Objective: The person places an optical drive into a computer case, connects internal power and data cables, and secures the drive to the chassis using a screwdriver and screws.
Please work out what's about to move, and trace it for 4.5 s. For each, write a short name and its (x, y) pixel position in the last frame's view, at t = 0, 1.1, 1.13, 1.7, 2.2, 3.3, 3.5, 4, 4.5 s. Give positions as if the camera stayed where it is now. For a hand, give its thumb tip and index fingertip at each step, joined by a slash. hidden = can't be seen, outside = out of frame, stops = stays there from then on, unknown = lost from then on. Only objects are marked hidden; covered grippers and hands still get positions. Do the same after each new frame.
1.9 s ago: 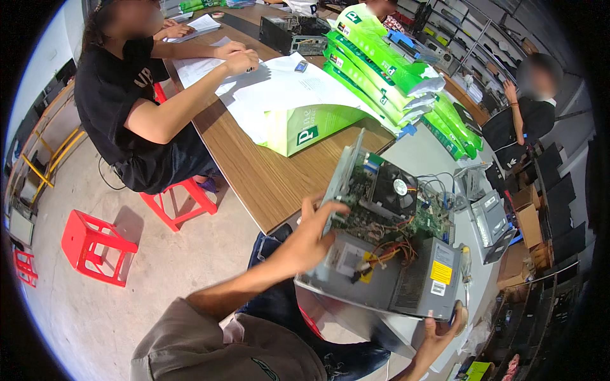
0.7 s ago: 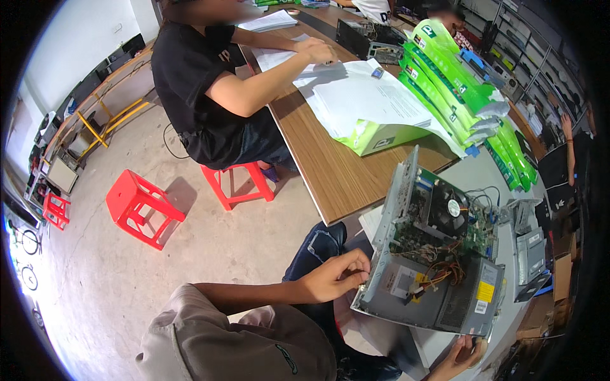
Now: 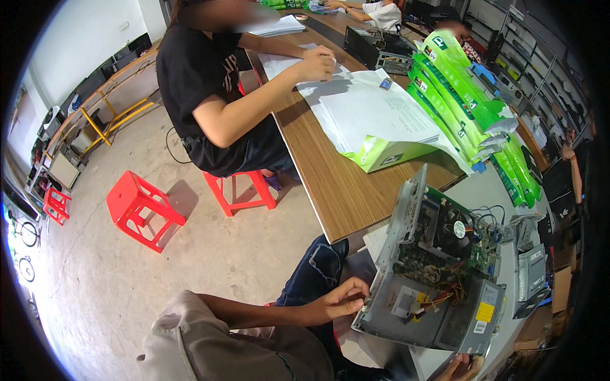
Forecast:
open metal computer case: (434, 271) (434, 272) (434, 272) (434, 273) (432, 275) (437, 284) (437, 285) (436, 284) (421, 273)
left hand: (363, 303)/(367, 296) (363, 305)/(363, 300) (363, 305)/(363, 300) (362, 309)/(362, 301) (363, 307)/(369, 307) (364, 318)/(382, 304) (364, 319)/(382, 307) (360, 322)/(372, 309) (378, 255)/(378, 248)
right hand: (462, 356)/(475, 355) (461, 356)/(476, 356) (461, 356)/(476, 356) (462, 357)/(477, 358) (462, 358)/(477, 360) (461, 364)/(479, 366) (460, 365)/(478, 368) (460, 365)/(479, 366) (460, 367)/(468, 366)

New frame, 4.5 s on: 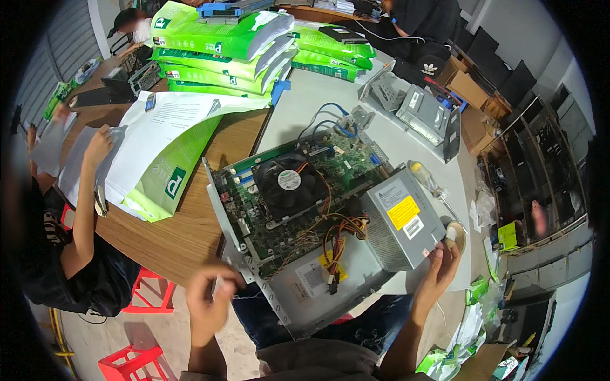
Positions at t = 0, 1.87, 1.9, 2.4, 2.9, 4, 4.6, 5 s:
open metal computer case: (315, 224) (310, 224) (311, 224) (315, 219) (332, 213) (347, 208) (349, 202) (350, 203)
left hand: (235, 285)/(232, 275) (233, 222)/(221, 198) (233, 221)/(220, 198) (211, 194)/(197, 178) (203, 176)/(208, 173) (210, 252)/(223, 244) (228, 271)/(235, 250) (234, 276)/(236, 254)
right hand: (439, 253)/(447, 243) (406, 245)/(453, 224) (406, 244)/(452, 224) (402, 245)/(448, 224) (412, 228)/(448, 204) (415, 191)/(439, 158) (444, 133)/(459, 115) (431, 111)/(445, 114)

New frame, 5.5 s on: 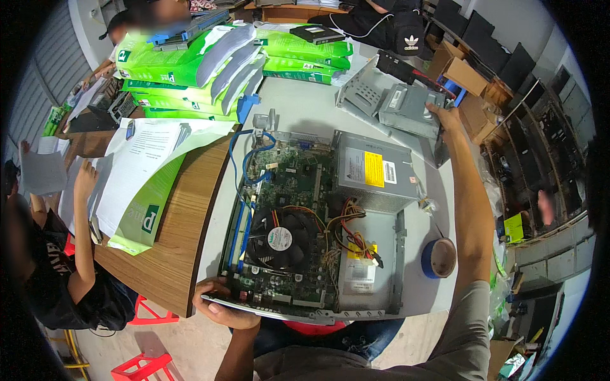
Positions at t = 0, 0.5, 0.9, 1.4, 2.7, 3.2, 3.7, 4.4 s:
optical drive in grey metal cage: (413, 110) (442, 89) (476, 213) (459, 293) (429, 251) (425, 251) (425, 253) (429, 242)
left hand: (211, 303)/(211, 283) (216, 299)/(215, 275) (220, 293)/(211, 268) (219, 289)/(210, 264) (221, 292)/(205, 266) (221, 292)/(206, 266) (221, 293)/(206, 266) (354, 258)/(370, 238)
right hand: (426, 105)/(436, 102) (463, 88)/(489, 86) (511, 219)/(565, 183) (478, 303)/(548, 264) (459, 243)/(478, 197) (453, 243)/(469, 198) (453, 243)/(469, 199) (443, 241)/(458, 201)

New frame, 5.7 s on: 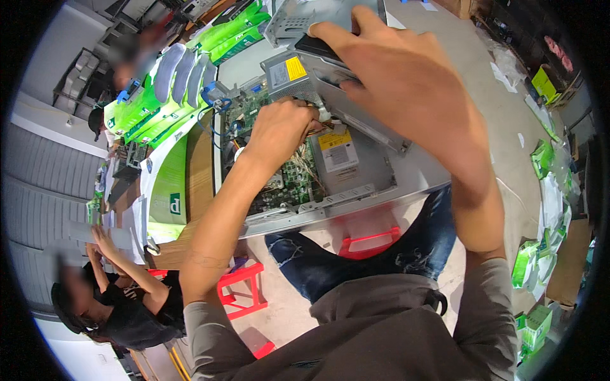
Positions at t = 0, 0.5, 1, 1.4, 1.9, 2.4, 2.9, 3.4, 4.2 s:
optical drive in grey metal cage: (351, 95) (342, 90) (372, 119) (386, 138) (453, 96) (431, 113) (406, 126) (370, 169) (364, 122)
bundle of multicolored power cables: (316, 122) (317, 113) (328, 118) (323, 125) (296, 113) (296, 113) (296, 113) (296, 113) hidden
left hand: (318, 129)/(310, 123) (312, 115)/(305, 93) (319, 116)/(312, 104) (329, 114)/(318, 101) (334, 96)/(366, 96) (354, 120)/(376, 113) (295, 77)/(362, 88) (342, 83)/(356, 94) (281, 69)/(302, 43)
right hand: (365, 71)/(349, 41) (379, 115)/(340, 55) (403, 158)/(382, 82) (424, 169)/(448, 81) (507, 124)/(516, 100) (486, 132)/(482, 114) (488, 225)/(524, 159) (412, 213)/(408, 237) (389, 151)/(433, 86)

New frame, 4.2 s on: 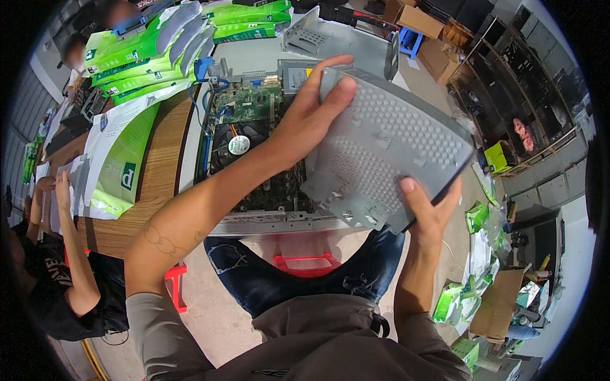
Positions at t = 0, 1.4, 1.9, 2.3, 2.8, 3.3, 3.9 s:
optical drive in grey metal cage: (386, 152) (420, 152) (412, 147) (406, 147) (406, 148) (401, 148) (384, 147)
bundle of multicolored power cables: hidden (295, 122) (294, 121) (293, 123) (293, 122) (299, 132) (307, 146)
left hand: (348, 80)/(355, 65) (337, 148)/(344, 144) (335, 147)/(343, 145) (340, 142)/(344, 139) (341, 143)/(347, 133) (339, 128)/(340, 118) (341, 88)/(345, 79)
right hand: (401, 182)/(437, 141) (416, 183)/(463, 177) (407, 178)/(460, 173) (401, 166)/(455, 163) (403, 168)/(455, 161) (392, 169)/(449, 159) (366, 205)/(439, 154)

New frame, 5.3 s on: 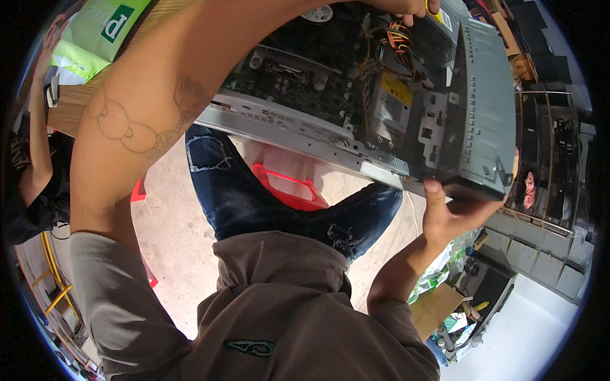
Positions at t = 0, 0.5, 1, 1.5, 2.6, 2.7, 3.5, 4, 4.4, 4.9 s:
optical drive in grey metal cage: (472, 114) (416, 103) (416, 106) (414, 106) (400, 126) (404, 122) (404, 112) (411, 114) (414, 110) (406, 113)
left hand: (421, 10)/(428, 13) outside (447, 16)/(452, 15) (343, 141)/(366, 99) (359, 126)/(347, 129) (351, 127)/(338, 128) (343, 118)/(327, 118) (343, 121)/(336, 109) (342, 147)/(363, 93) (341, 158)/(349, 89)
right hand: (422, 178)/(512, 152) (384, 185)/(423, 117) (387, 176)/(416, 125) (397, 170)/(423, 124) (408, 167)/(432, 124) (410, 166)/(437, 123) (402, 170)/(418, 128) (403, 178)/(443, 125) (413, 190)/(457, 154) (420, 191)/(447, 163)

